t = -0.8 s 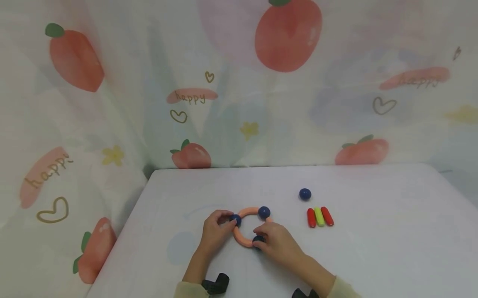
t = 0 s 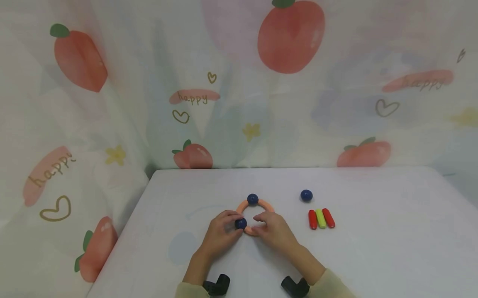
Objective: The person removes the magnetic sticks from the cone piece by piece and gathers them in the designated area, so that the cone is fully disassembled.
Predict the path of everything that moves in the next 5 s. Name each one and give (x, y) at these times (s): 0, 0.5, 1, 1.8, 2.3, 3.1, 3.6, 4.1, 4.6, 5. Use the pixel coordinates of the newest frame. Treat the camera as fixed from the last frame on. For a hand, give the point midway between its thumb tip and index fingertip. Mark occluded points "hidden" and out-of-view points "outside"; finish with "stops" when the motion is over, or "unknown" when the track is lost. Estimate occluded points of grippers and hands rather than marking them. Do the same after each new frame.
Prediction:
curved peach magnetic stick: (253, 233) (250, 231) (249, 234) (259, 238) (263, 236) (262, 239) (268, 245) (294, 259) (350, 268) (356, 240)
left hand: (251, 222) (252, 222) (251, 220) (254, 223) (277, 212) (280, 215) (281, 215) (281, 216) (282, 217) (284, 220)
right hand: (262, 222) (258, 229) (257, 231) (268, 238) (281, 231) (279, 229) (284, 234) (307, 248) (358, 255) (361, 228)

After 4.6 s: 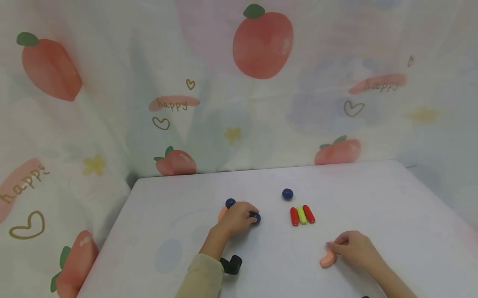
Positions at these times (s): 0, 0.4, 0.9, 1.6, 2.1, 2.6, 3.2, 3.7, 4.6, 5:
dark blue magnetic ball: (255, 218) (257, 221) (257, 220) (259, 222) (258, 223) (259, 222) (260, 223) (268, 217) (301, 184) (302, 187)
curved peach magnetic stick: (329, 258) (334, 232) (321, 213) (318, 210) stops
right hand: (336, 246) (338, 221) (321, 205) (288, 210) (267, 219) (264, 220) (266, 221) (275, 215) (307, 182) (308, 184)

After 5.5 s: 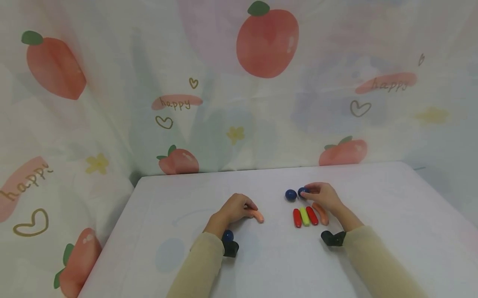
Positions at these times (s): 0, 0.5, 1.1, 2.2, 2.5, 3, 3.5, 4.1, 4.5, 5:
dark blue magnetic ball: hidden hidden (237, 209) (248, 212) stops
curved peach magnetic stick: (256, 214) (255, 214) (253, 213) (261, 228) (266, 230) (293, 223) (323, 211) (333, 208) stops
left hand: (265, 213) (260, 210) (247, 208) (258, 209) stops
right hand: (311, 189) (309, 188) (281, 188) (264, 216) (269, 218) (295, 213) (327, 201) (335, 201) (332, 202) (330, 198)

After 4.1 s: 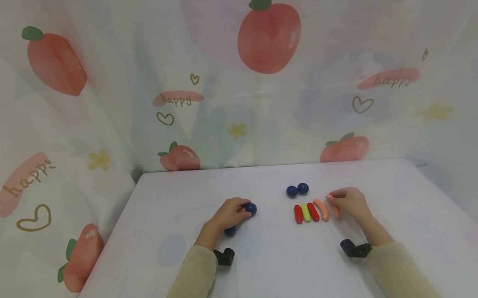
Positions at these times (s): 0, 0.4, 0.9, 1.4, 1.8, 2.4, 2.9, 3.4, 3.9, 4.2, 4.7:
dark blue magnetic ball: (251, 209) (253, 208) (252, 208) (252, 208) (256, 210) (259, 213) (260, 214) (269, 203) (295, 186) (307, 181) (316, 183)
left hand: (260, 207) (261, 207) (259, 207) (249, 208) (252, 211) (255, 211) stops
right hand: (336, 198) (334, 199) (332, 195) (304, 193) (280, 203) (264, 211) (265, 212) (275, 202) (299, 186) (313, 179) (321, 181)

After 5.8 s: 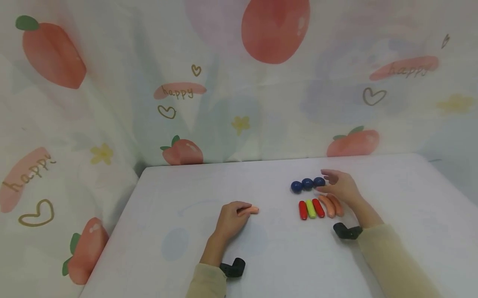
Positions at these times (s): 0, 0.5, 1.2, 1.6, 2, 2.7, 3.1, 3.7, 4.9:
dark blue magnetic ball: hidden hidden (236, 219) (236, 220) (236, 220) (232, 219) (233, 218) (261, 205) (284, 190)
curved peach magnetic stick: (250, 210) (254, 212) (252, 212) (251, 212) (251, 214) (257, 209) (279, 201) (324, 195) (345, 202)
left hand: (261, 208) (264, 209) (250, 215) (245, 218) (247, 219) (244, 219) (246, 216) (273, 204) (297, 189)
right hand: (327, 179) (308, 188) (268, 206) (258, 210) (258, 212) (263, 208) (286, 201) (331, 194) (354, 200)

